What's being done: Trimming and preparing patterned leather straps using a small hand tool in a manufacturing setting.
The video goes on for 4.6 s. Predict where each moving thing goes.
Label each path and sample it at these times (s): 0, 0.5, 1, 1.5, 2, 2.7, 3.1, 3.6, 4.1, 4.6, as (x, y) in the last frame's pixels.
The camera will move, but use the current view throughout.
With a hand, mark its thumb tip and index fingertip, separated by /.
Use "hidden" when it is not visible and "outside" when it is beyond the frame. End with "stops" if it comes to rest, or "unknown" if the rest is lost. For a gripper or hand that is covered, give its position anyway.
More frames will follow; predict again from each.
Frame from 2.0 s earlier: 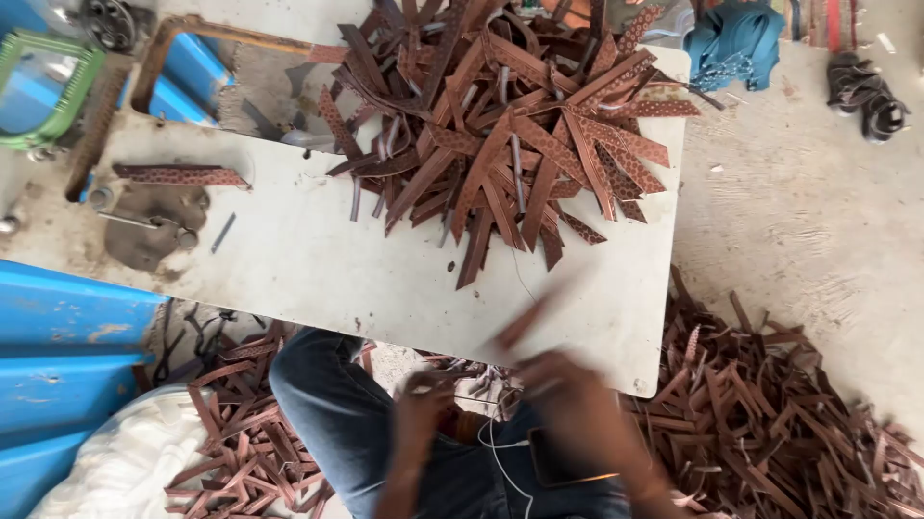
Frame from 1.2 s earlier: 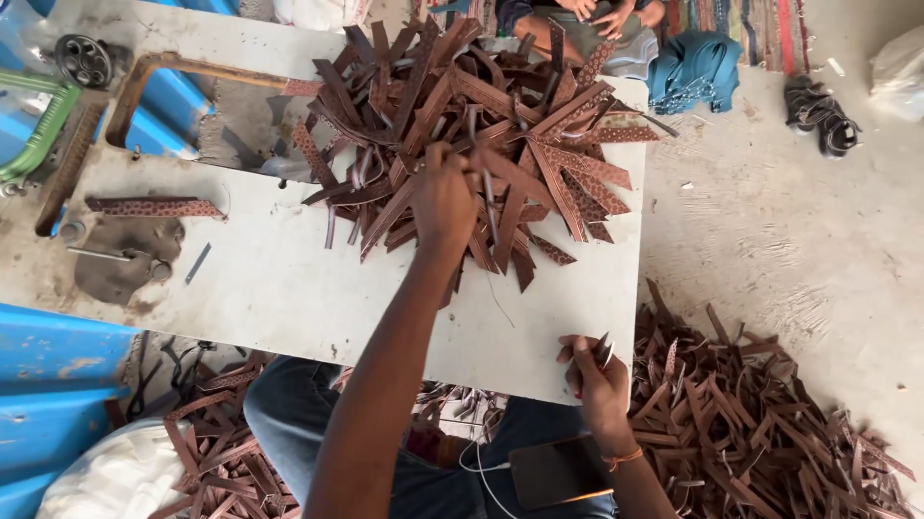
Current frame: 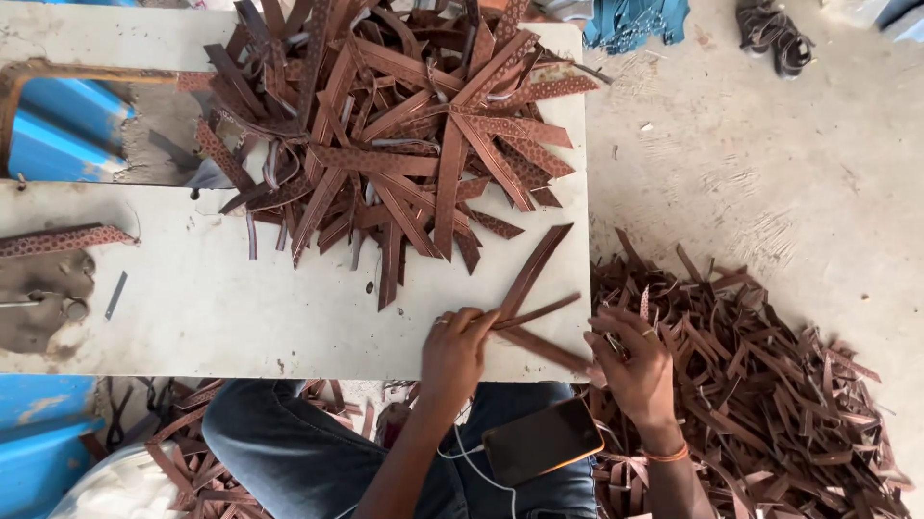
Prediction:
red-handled thread snips: (612, 346) (548, 345) (539, 349) (535, 355) (515, 348) (509, 348) stops
V-shaped brown leather strap: (517, 300) (505, 297) (502, 298) (510, 304) (510, 302) (508, 310) (505, 309) (507, 312) stops
thin brown leather strip: (539, 313) (503, 333) (498, 340) (499, 350) (501, 350) (493, 354) (501, 364) (492, 361) stops
left hand: (488, 335)/(495, 311) (515, 341)/(494, 322) (492, 338)/(492, 330) (480, 347)/(491, 337) (484, 346)/(493, 337) (484, 346)/(486, 339) stops
right hand: (594, 336)/(598, 320) (544, 333)/(539, 333) (521, 347)/(528, 330) (535, 353)/(526, 339) (518, 353)/(508, 342) (519, 357)/(511, 337) (527, 356)/(503, 333) (526, 355)/(517, 341) (527, 357)/(511, 343) (525, 358)/(509, 343)

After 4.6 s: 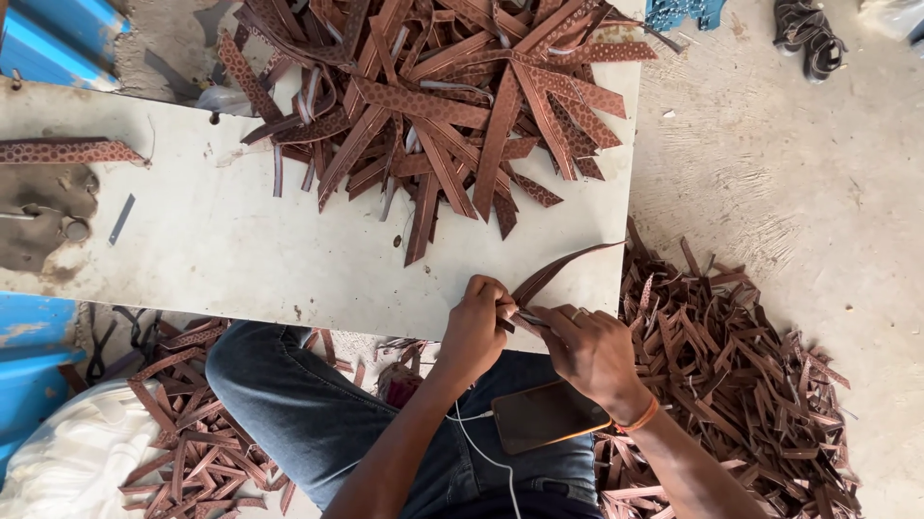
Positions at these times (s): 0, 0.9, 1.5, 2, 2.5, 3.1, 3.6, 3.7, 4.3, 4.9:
red-handled thread snips: (531, 319) (539, 321) (535, 314) (536, 314) (532, 312) (530, 309) (542, 334) (557, 342) (541, 320) (531, 313)
V-shaped brown leather strap: (533, 284) (532, 285) (532, 284) (533, 284) (533, 283) (534, 283) (542, 309) (532, 308) (528, 281) (531, 278)
thin brown leather strip: (505, 323) (507, 330) (503, 327) (491, 318) (491, 322) (494, 324) (495, 328) (485, 326) (478, 317) (493, 322)
left hand: (507, 310)/(503, 306) (502, 306)/(499, 303) (502, 305)/(495, 301) (497, 298)/(492, 304) (502, 301)/(493, 301) (502, 301)/(494, 302) (503, 315)/(502, 316) (475, 320)/(474, 318) (485, 306)/(476, 295) (508, 305)/(498, 295)
right hand: (547, 328)/(533, 310) (542, 325)/(536, 305) (540, 324)/(538, 301) (531, 320)/(550, 319) (532, 320)/(539, 309) (530, 318)/(541, 307) (533, 336)/(535, 330) (542, 342)/(538, 342) (537, 327)/(544, 299) (535, 321)/(536, 283)

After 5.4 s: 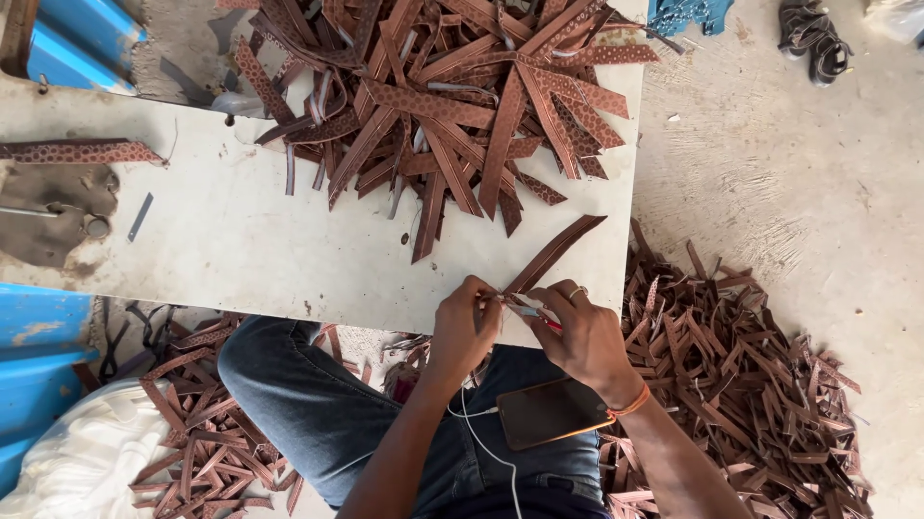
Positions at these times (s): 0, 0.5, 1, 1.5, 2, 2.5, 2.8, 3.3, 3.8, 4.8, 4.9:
red-handled thread snips: (537, 313) (521, 304) (531, 305) (549, 321) (568, 315) (587, 310) (594, 301) (596, 305) (600, 315) (555, 292) (554, 292)
V-shaped brown leather strap: (531, 274) (532, 275) (534, 274) (540, 285) (230, 470) hidden hidden hidden hidden hidden hidden
thin brown leather strip: (481, 307) (474, 297) (468, 298) (315, 372) hidden hidden hidden hidden hidden hidden hidden
V-shaped brown leather strap: (549, 120) (549, 120) (549, 120) (549, 120) (549, 120) (549, 120) (567, 131) (556, 170) (526, 267) (525, 260) (525, 259)
thin brown leather strip: hidden hidden hidden hidden hidden hidden hidden hidden (541, 255) (531, 291) (532, 290)
left hand: (495, 298)/(490, 297) (496, 298)/(493, 302) (496, 299)/(490, 301) (326, 363)/(327, 359) (454, 378)/(450, 356) (530, 68)/(511, 27) (536, 102)/(520, 88) (538, 146)/(514, 135) (506, 254)/(495, 238) (534, 310)/(515, 280) (531, 310)/(515, 280)
right hand: (530, 318)/(537, 296) (531, 311)/(527, 299) (533, 306)/(529, 295) (541, 326)/(548, 312) (459, 367)/(437, 337) (568, 296)/(552, 296) (578, 291)/(558, 294) (579, 293)/(559, 294) (576, 299)/(561, 303) (567, 292)/(559, 271) (567, 292)/(555, 271)

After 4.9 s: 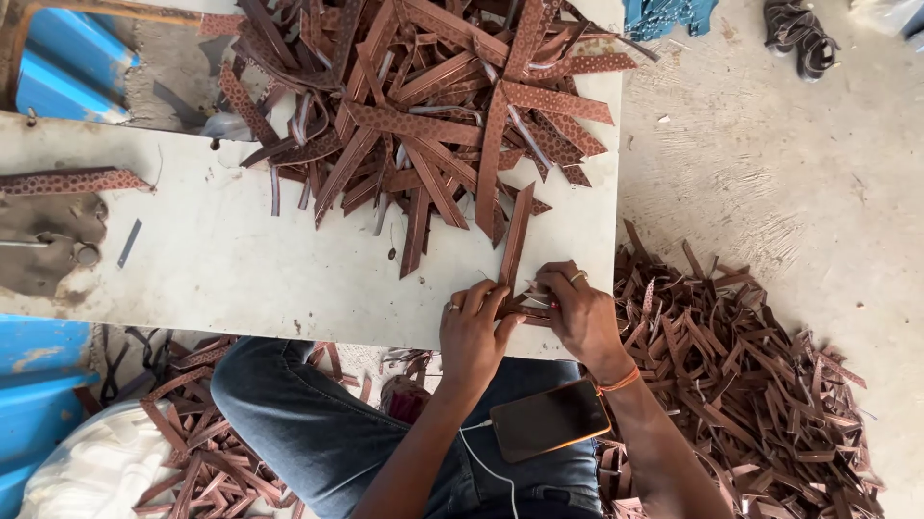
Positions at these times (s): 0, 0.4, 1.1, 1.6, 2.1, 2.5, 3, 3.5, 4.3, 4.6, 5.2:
red-handled thread snips: (544, 300) (531, 315) (552, 330) (568, 326) (535, 320) (529, 319) (529, 316) (546, 327) (529, 310) stops
thin brown leather strip: (521, 298) hidden hidden hidden hidden (506, 328) (491, 320) (498, 327) (511, 340) (495, 327) (487, 322)
left hand: (522, 319)/(505, 288) (517, 319)/(509, 291) (512, 311)/(511, 300) (509, 304)/(506, 306) (511, 302)/(505, 306) (516, 306)/(505, 307) (502, 300)/(503, 304) (504, 304)/(506, 307) (514, 314)/(508, 306) (503, 303)/(498, 305) (493, 303)/(493, 307)
right hand: (557, 299)/(544, 278) (528, 318)/(525, 317) (557, 337)/(549, 301) (537, 342)/(547, 291) (543, 324)/(540, 309) (539, 323)/(534, 312) (541, 325)/(538, 314) (540, 324)/(534, 315) (533, 312)/(527, 301) (541, 317)/(539, 307) (538, 320)/(535, 308)

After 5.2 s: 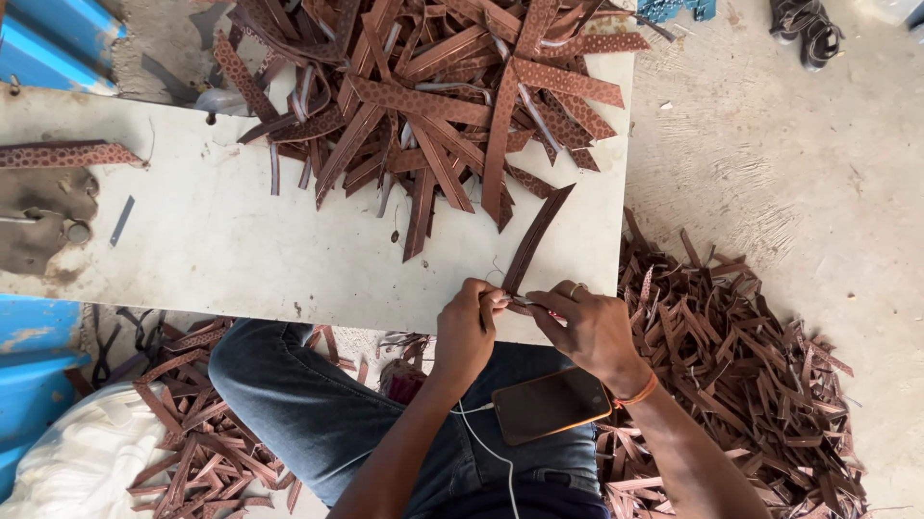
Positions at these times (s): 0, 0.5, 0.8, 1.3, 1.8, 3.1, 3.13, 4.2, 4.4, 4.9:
red-handled thread snips: (530, 304) (527, 305) (549, 319) (554, 309) (529, 307) (570, 309) (568, 311) (568, 303) (571, 300) (598, 309)
V-shaped brown leather strap: (520, 264) (521, 265) (522, 268) (523, 266) (527, 263) (550, 268) (546, 267) hidden hidden hidden
thin brown leather strip: (485, 311) (475, 303) (492, 305) (485, 304) (502, 322) (371, 347) (362, 355) hidden hidden hidden
V-shaped brown leather strap with thin strip: (502, 107) (502, 107) (502, 107) (502, 107) (502, 107) (502, 107) (502, 107) (507, 84) (511, 93) (538, 128)
left hand: (492, 292)/(492, 296) (490, 288)/(492, 292) (503, 293)/(500, 293) (497, 292)/(493, 297) (505, 297)/(498, 298) (364, 345)/(377, 342) (365, 349)/(378, 347) (499, 116)/(486, 113) (507, 119)/(484, 115) (518, 153)/(525, 127)
right hand: (538, 310)/(534, 297) (535, 313)/(531, 299) (530, 328)/(544, 302) (554, 304)/(557, 298) (529, 313)/(530, 296) (546, 308)/(562, 291) (538, 311)/(552, 293) (544, 294)/(535, 288) (548, 290)/(537, 287) (594, 288)/(573, 291)

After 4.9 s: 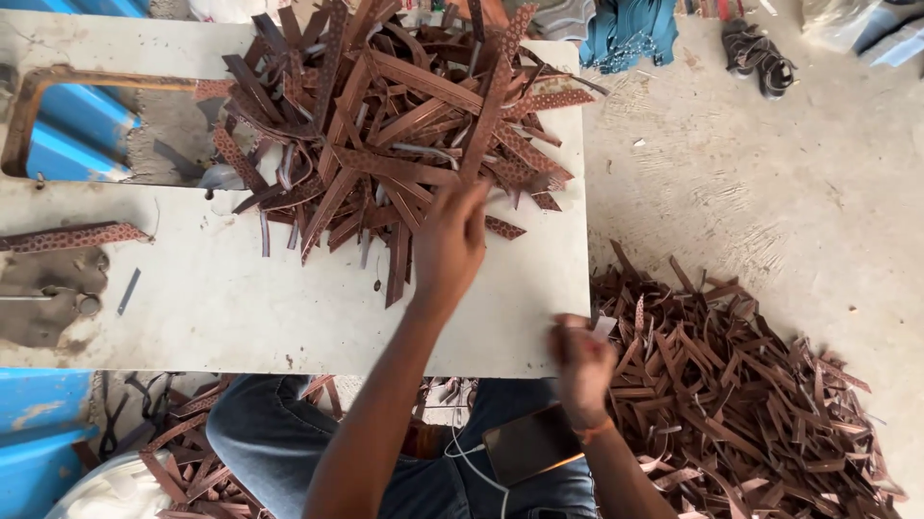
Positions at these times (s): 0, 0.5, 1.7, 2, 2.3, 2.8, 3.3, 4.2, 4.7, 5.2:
red-handled thread snips: (577, 343) (595, 357) (549, 338) (549, 331) (551, 329) (552, 332) (530, 346) (521, 348) stops
V-shaped brown leather strap with thin strip: (491, 185) (489, 325) (503, 302) stops
left hand: (482, 206)/(484, 184) (478, 321)/(475, 301) (498, 332)/(499, 318) (508, 349)/(500, 332) (509, 354)/(504, 336) (501, 342)/(500, 339) (501, 341)/(501, 341) (500, 358)/(499, 349) (501, 347)/(497, 346) (504, 348)/(499, 345)
right hand: (571, 323)/(553, 327) (584, 336)/(581, 322) (537, 342)/(546, 326) (549, 327)/(548, 297) (538, 336)/(548, 325) (527, 343)/(540, 311) (531, 350)/(529, 337) (535, 352)/(525, 340) stops

